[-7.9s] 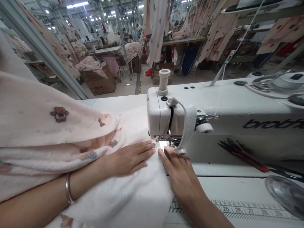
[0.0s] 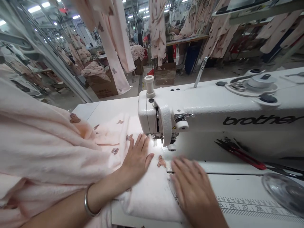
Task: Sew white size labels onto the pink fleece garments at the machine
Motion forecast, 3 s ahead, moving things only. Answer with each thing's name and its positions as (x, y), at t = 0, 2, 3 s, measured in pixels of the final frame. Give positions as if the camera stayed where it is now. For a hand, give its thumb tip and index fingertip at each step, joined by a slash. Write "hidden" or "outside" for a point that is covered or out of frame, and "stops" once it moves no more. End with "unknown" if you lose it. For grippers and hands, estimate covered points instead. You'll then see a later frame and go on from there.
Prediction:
pink fleece garment with bear print: (85, 152) (17, 174) (17, 174)
white size label: hidden (161, 211) (160, 168)
left hand: (152, 153)/(151, 143) (142, 208)/(150, 210) (160, 164)/(155, 167)
right hand: (174, 175)/(172, 163) (164, 189)/(157, 204) (174, 174)/(176, 181)

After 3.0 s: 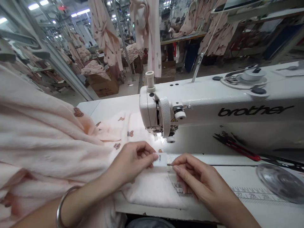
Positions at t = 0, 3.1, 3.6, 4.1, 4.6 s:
pink fleece garment with bear print: (85, 149) (49, 155) (49, 154) (14, 164) outside
white size label: (161, 159) hidden hidden (104, 140) (112, 169)
left hand: (160, 156)/(156, 158) (93, 137)/(89, 134) (92, 132)/(96, 127) (105, 137)/(106, 140) (101, 169)/(99, 175)

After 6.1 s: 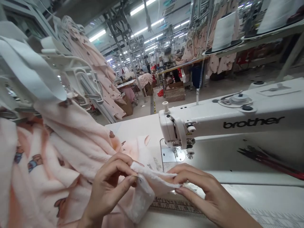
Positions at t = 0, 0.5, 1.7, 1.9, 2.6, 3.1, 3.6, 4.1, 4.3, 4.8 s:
pink fleece garment with bear print: (97, 152) (96, 156) (98, 153) (100, 151) (110, 156) (112, 157) (112, 157) (113, 162) stops
white size label: (137, 178) (151, 184) (140, 171) (135, 166) (146, 159) (148, 158) (148, 158) (171, 165) (170, 156) (159, 144)
red-handled scissors: (273, 163) (273, 163) (273, 163) (273, 163) (255, 154) (210, 189) (199, 194) (280, 173) stops
left hand: (132, 174)/(134, 178) (143, 183)/(145, 182) (131, 168)/(129, 169) (129, 164)/(126, 164) (141, 158)/(138, 158) (144, 157)/(140, 157) (143, 157)/(140, 157) (164, 161)/(163, 163) (163, 154)/(160, 158) (158, 140)/(160, 141)
right hand: (178, 184)/(172, 187) (166, 182)/(160, 171) (179, 198)/(174, 193) (184, 181)/(185, 185) (275, 164)/(261, 164) (238, 198)/(220, 198) (223, 197)/(216, 203) (191, 181)/(193, 173) (189, 179)/(185, 184) (211, 218)/(195, 217)

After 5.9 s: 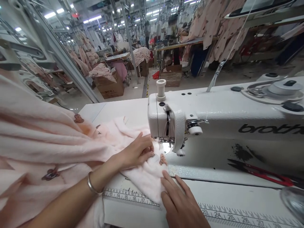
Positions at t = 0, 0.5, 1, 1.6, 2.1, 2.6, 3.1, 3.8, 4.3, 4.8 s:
pink fleece garment with bear print: (83, 146) (85, 149) (86, 151) (87, 150) (86, 150) (87, 150) (86, 149) (86, 148) (88, 149) (88, 145)
white size label: (156, 158) (160, 163) (160, 161) (160, 160) (160, 160) (161, 160) (161, 161) (162, 161) (161, 161) (159, 152)
left hand: (152, 154)/(153, 155) (159, 160)/(156, 163) (158, 159)/(155, 162) (157, 158)/(155, 162) (157, 158)/(155, 161) (155, 183)/(160, 167) (153, 183)/(161, 168) (152, 183)/(161, 168) (152, 183)/(162, 168) (152, 171)/(159, 158)
right hand: (174, 201)/(162, 201) (179, 181)/(166, 166) (180, 182)/(164, 164) (180, 182)/(164, 164) (181, 181)/(165, 165) (178, 179)/(166, 165) (179, 179)/(165, 165) (182, 183)/(165, 165) (184, 181)/(166, 164) (177, 160)/(165, 149)

